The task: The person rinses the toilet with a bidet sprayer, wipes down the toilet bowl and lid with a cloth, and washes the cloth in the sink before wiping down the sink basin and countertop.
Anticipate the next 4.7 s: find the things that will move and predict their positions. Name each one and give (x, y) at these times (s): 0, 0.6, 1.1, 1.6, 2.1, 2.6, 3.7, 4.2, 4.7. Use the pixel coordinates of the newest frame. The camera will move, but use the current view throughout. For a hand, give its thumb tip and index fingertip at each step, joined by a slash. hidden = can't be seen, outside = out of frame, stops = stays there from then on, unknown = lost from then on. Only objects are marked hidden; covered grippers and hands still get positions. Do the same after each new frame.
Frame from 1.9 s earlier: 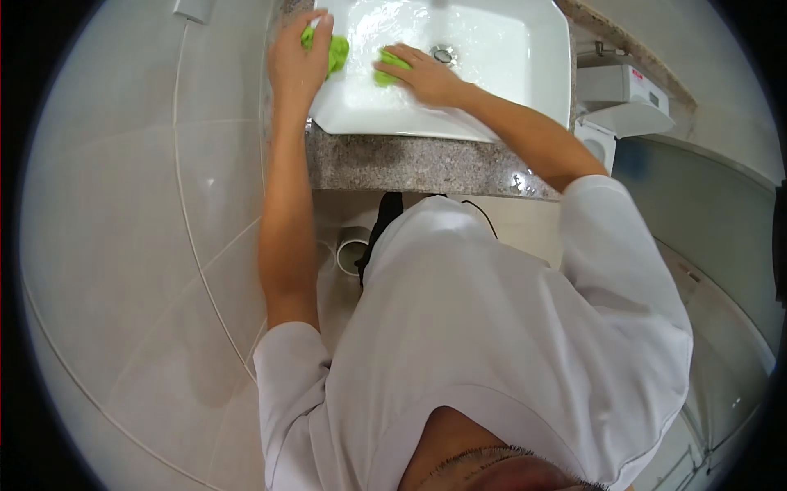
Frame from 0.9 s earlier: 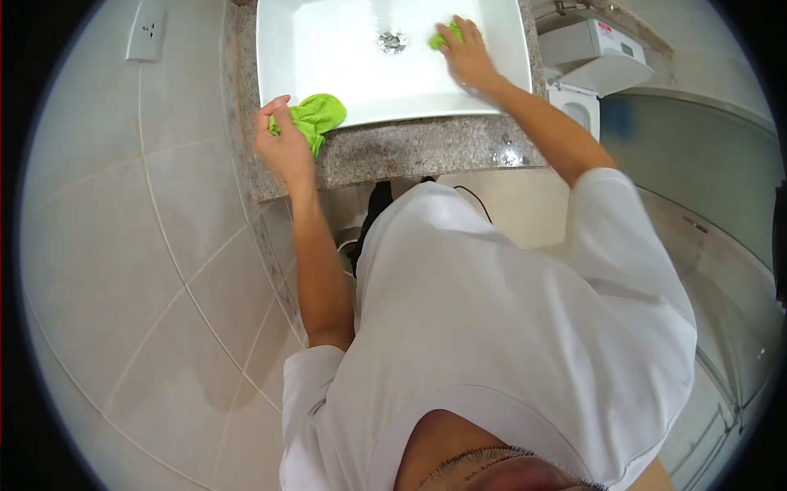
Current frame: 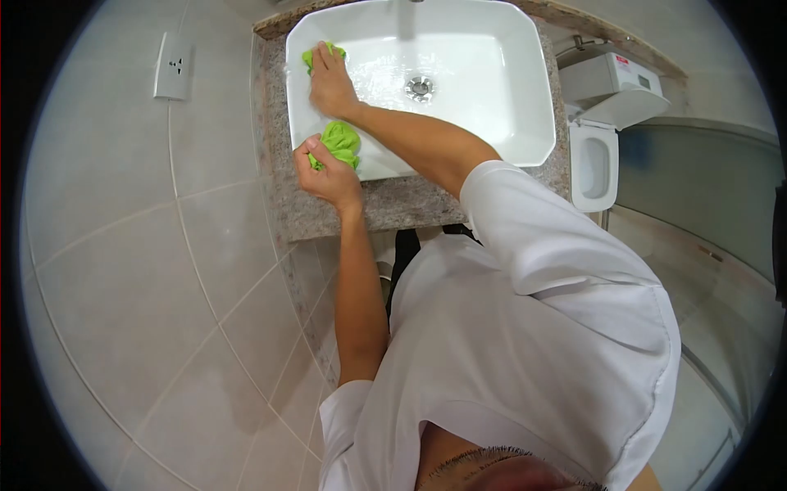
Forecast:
green cleaning cloth: (337, 145) (335, 151) (365, 136) (403, 143) (409, 142) (346, 156) (311, 164) (337, 154) (333, 150)
green cleaning cloth: (322, 56) (412, 56) (431, 66) (424, 49) (417, 33) (467, 35) (391, 157) (506, 125) (484, 147)
left hand: (314, 135)/(321, 135) (313, 135)/(317, 135) (361, 125)/(360, 127) (400, 144)/(399, 138) (409, 124)/(406, 124) (327, 137)/(333, 141) (276, 163)/(294, 159) (319, 133)/(322, 139) (320, 131)/(321, 139)
right hand: (313, 71)/(318, 48) (412, 68)/(401, 53) (407, 62)/(409, 56) (395, 64)/(397, 64) (407, 49)/(401, 45) (459, 42)/(466, 22) (401, 156)/(385, 156) (518, 105)/(502, 105) (492, 150)/(481, 144)

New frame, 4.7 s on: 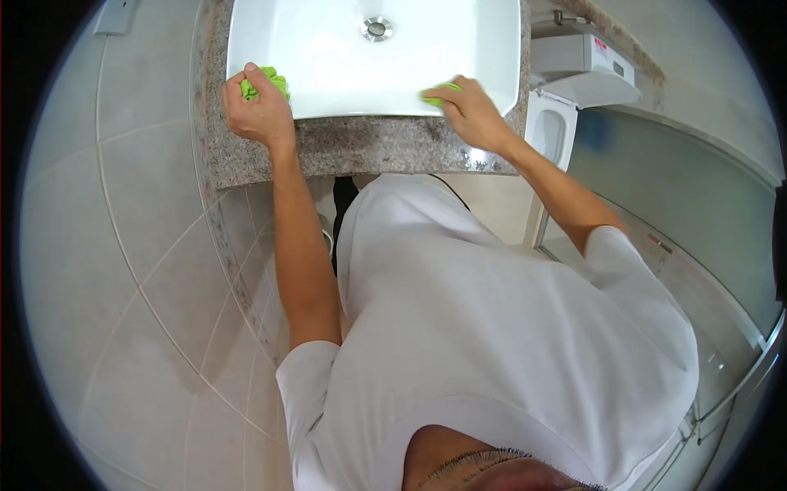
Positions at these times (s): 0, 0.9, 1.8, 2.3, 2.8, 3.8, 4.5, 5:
green cleaning cloth: (267, 85) (268, 84) (267, 81) (269, 85) (267, 87) (269, 85) (438, 127) (300, 174)
green cleaning cloth: (440, 95) (397, 1) outside (365, 27) outside (463, 98) (483, 60) outside
left hand: (254, 61)/(255, 72) (255, 62)/(254, 72) (252, 60)/(253, 69) (254, 62)/(254, 71) (255, 62)/(252, 72) (257, 61)/(255, 72) (429, 120)/(425, 95) (273, 181)/(266, 158)
right hand: (449, 99)/(436, 91) outside (272, 11)/outside (334, 22)/(344, 25) outside (466, 98)/(456, 91) (500, 42)/(479, 33) outside

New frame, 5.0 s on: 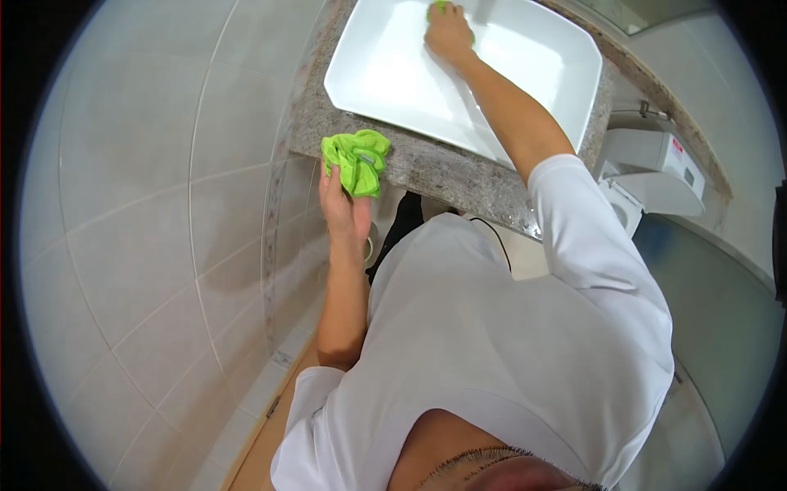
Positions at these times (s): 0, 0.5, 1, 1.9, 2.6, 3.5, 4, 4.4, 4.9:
green cleaning cloth: (357, 160) (337, 157) (323, 141) (312, 166) (343, 137) (331, 107) (420, 93) (495, 110) (472, 108)
green cleaning cloth: (441, 12) (398, 70) (411, 84) (409, 63) (541, 133) (485, 70) (522, 145) (547, 187) (583, 105)
left hand: (333, 155)/(336, 136) (310, 155)/(320, 136) (299, 147)/(312, 127) (285, 167)/(295, 147) (321, 125)/(328, 106) (313, 70)/(329, 73) (402, 66)/(415, 51) (493, 108)/(490, 92) (474, 102)/(469, 87)
right hand: (437, 21)/(439, 8) (402, 41)/(391, 33) (435, 85)/(399, 81) (401, 53)/(403, 41) (558, 108)/(536, 112) (472, 45)/(476, 58) (552, 126)/(521, 116) (576, 182)/(567, 170) (575, 131)/(580, 109)

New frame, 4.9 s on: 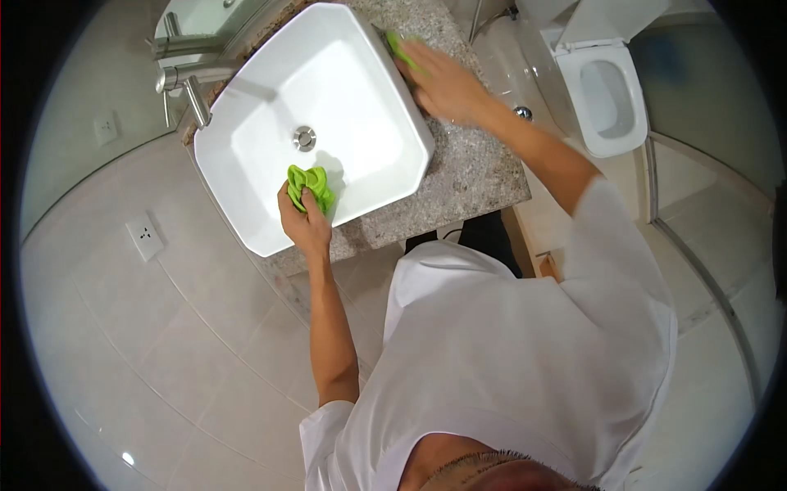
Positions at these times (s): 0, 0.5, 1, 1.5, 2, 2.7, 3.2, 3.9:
green cleaning cloth: (311, 188) (312, 188) (303, 190) (320, 187) (339, 184) (333, 187) stops
green cleaning cloth: (400, 49) (446, 89) (488, 131) (370, 198) (295, 248) (227, 180) (200, 181) (215, 151)
left hand: (304, 187)/(294, 175) (306, 187)/(297, 177) (297, 191)/(289, 180) (313, 275)/(291, 257) (312, 254)/(296, 241) (216, 184)/(224, 167) (207, 180)/(195, 170) (219, 163)/(222, 146)
right hand: (423, 79)/(400, 57) (431, 62)/(414, 43) (476, 164)/(468, 136) (334, 247)/(325, 239) (322, 185)/(339, 164) (323, 187)/(339, 176) (317, 191)/(337, 176) (316, 190)/(336, 175)

